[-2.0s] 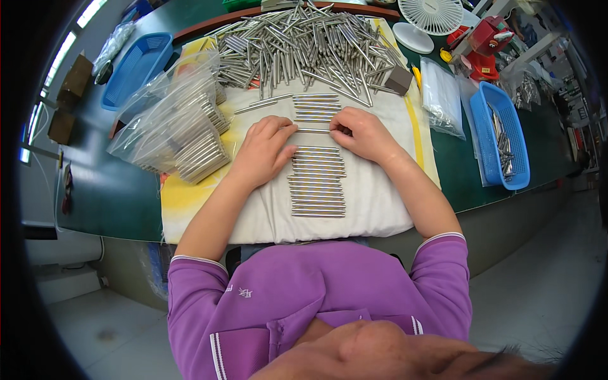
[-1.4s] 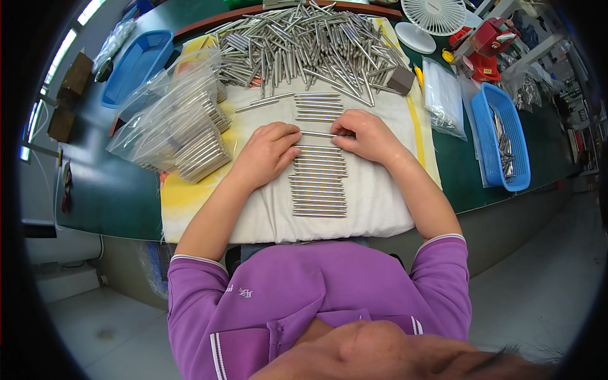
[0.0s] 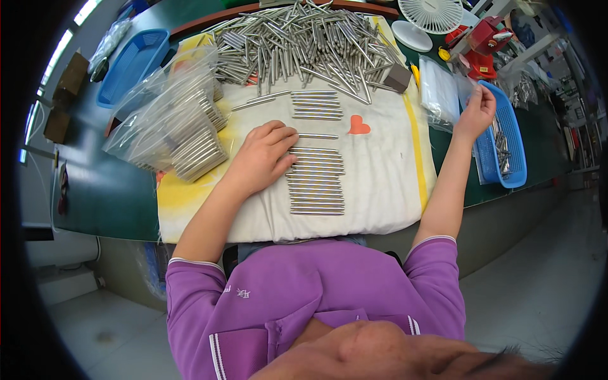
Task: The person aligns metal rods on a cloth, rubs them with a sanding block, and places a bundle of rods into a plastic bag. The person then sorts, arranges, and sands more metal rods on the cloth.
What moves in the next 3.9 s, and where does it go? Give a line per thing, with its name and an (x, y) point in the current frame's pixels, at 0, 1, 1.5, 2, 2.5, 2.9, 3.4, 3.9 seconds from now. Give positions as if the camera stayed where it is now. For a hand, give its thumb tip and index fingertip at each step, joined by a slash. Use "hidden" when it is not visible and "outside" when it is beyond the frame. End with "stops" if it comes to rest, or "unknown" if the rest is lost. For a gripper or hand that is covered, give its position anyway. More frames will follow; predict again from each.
silver metal rod: (317, 136) (317, 134) (418, 76) (494, 118) hidden hidden hidden hidden
silver metal rod: (314, 149) (314, 149) (314, 149) (317, 141) (317, 138) (318, 141) (367, 95) (505, 158)
left hand: (290, 158)/(297, 137) (293, 162)/(297, 134) (291, 168)/(297, 149) (295, 167)/(300, 133) (294, 160)/(300, 127) (292, 160)/(299, 131) (291, 169)/(296, 160) (292, 169)/(299, 154)
right hand: (475, 85)/(477, 87) (334, 139)/(334, 129) (438, 78)/(439, 80) (509, 114)/(506, 115) (335, 140)/(334, 132) (331, 145)/(333, 138) (380, 91)/(386, 89) (522, 128)/(523, 130)

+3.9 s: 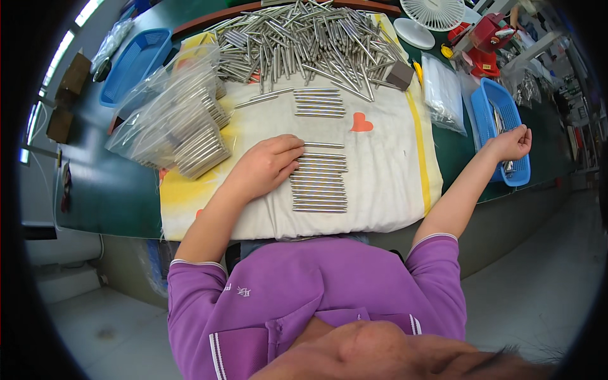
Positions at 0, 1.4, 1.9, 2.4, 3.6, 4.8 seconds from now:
silver metal rod: (323, 144) (319, 134) (321, 132) (320, 134) (311, 132) (312, 133)
dark gray sanding block: (399, 75) (399, 75) (401, 76) (356, 104) (332, 131) (333, 128)
left hand: (295, 165)/(303, 151) (299, 139)/(304, 129) (308, 132)/(310, 128) (306, 135)/(309, 132) stops
right hand: (526, 127)/(527, 129) (334, 140)/(333, 131) (395, 83)/(409, 62) (355, 127)/(352, 94) (334, 150)/(330, 121) (333, 148)/(331, 120)

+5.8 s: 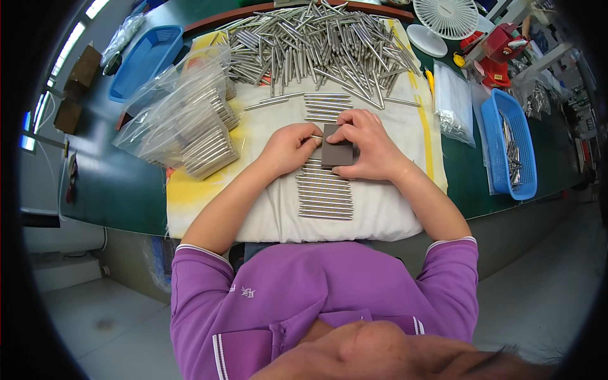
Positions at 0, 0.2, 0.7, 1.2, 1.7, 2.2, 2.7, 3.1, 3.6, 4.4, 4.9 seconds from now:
silver metal rod: (319, 138) (321, 139) (323, 139) (320, 139) (328, 141) (321, 138) (327, 131) (332, 137) (333, 141) (339, 139) (340, 141)
dark gray sanding block: (337, 147) (341, 140) (347, 127) (339, 145) (356, 114) (342, 138) (384, 101) stops
left hand: (316, 141)/(318, 138) (316, 141)/(319, 139) (317, 142)/(319, 139) (316, 143)/(318, 140) (317, 142)/(318, 139) (317, 140)/(318, 138) (312, 137)/(315, 132) (321, 147)/(323, 140) (324, 153)/(328, 142) (333, 159)/(338, 159) (335, 165)/(337, 162)
right hand: (341, 166)/(336, 139) (342, 159)/(340, 133) (345, 154)/(344, 127) (342, 166)/(337, 138) (353, 134)/(357, 106) (345, 157)/(337, 121) (347, 140)/(346, 117) (341, 141)/(336, 132) (342, 144)/(334, 128) (343, 143)/(334, 116) (342, 148)/(332, 122)

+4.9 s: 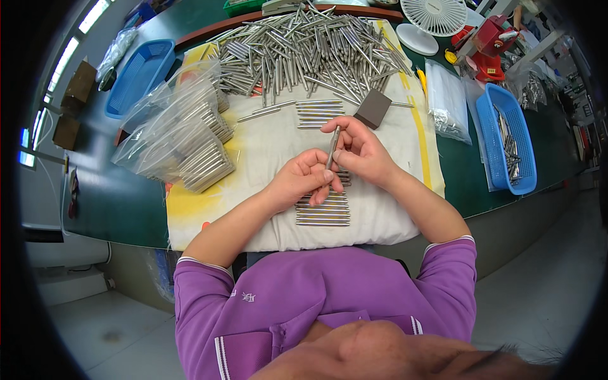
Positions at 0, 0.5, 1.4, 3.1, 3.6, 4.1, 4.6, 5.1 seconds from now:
silver metal rod: (333, 148) (332, 148) (324, 145) (319, 146) (320, 130) stops
silver metal rod: (343, 172) (343, 172) (343, 172) (343, 172) (343, 172) (320, 159) (322, 153) (322, 149)
silver metal rod: (344, 176) (344, 176) (344, 176) (344, 176) (344, 176) (321, 165) stops
left hand: (330, 172)/(331, 169) (329, 170)/(333, 169) (297, 134)/(306, 142) (307, 152)/(307, 146) (304, 170)/(298, 161) (300, 157)/(296, 151) (301, 157)/(300, 153) (300, 151)/(298, 147)
right hand: (335, 155)/(323, 129) (335, 156)/(325, 132) (333, 149)/(332, 141) (337, 151)/(336, 144) (347, 145)/(350, 140) (342, 163)/(343, 157) (345, 149)/(347, 145) (346, 152)/(347, 146)

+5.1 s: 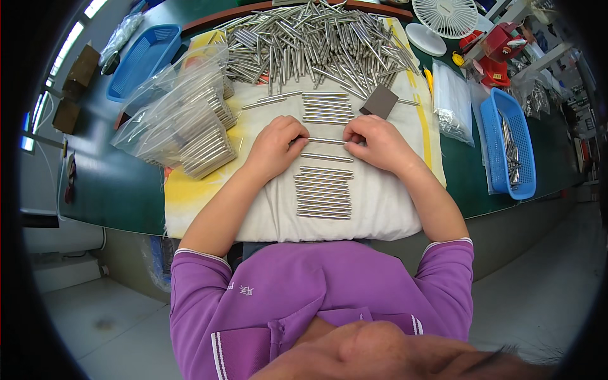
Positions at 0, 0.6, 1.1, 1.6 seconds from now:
silver metal rod: (328, 157) (326, 157) (326, 147) (326, 142)
left hand: (304, 142)/(302, 137) (307, 157)/(301, 148) (302, 151)/(300, 144) (302, 146)/(300, 140)
right hand: (350, 145)/(351, 140) (346, 163)/(347, 154) (349, 152)/(351, 145) (351, 147)/(351, 141)

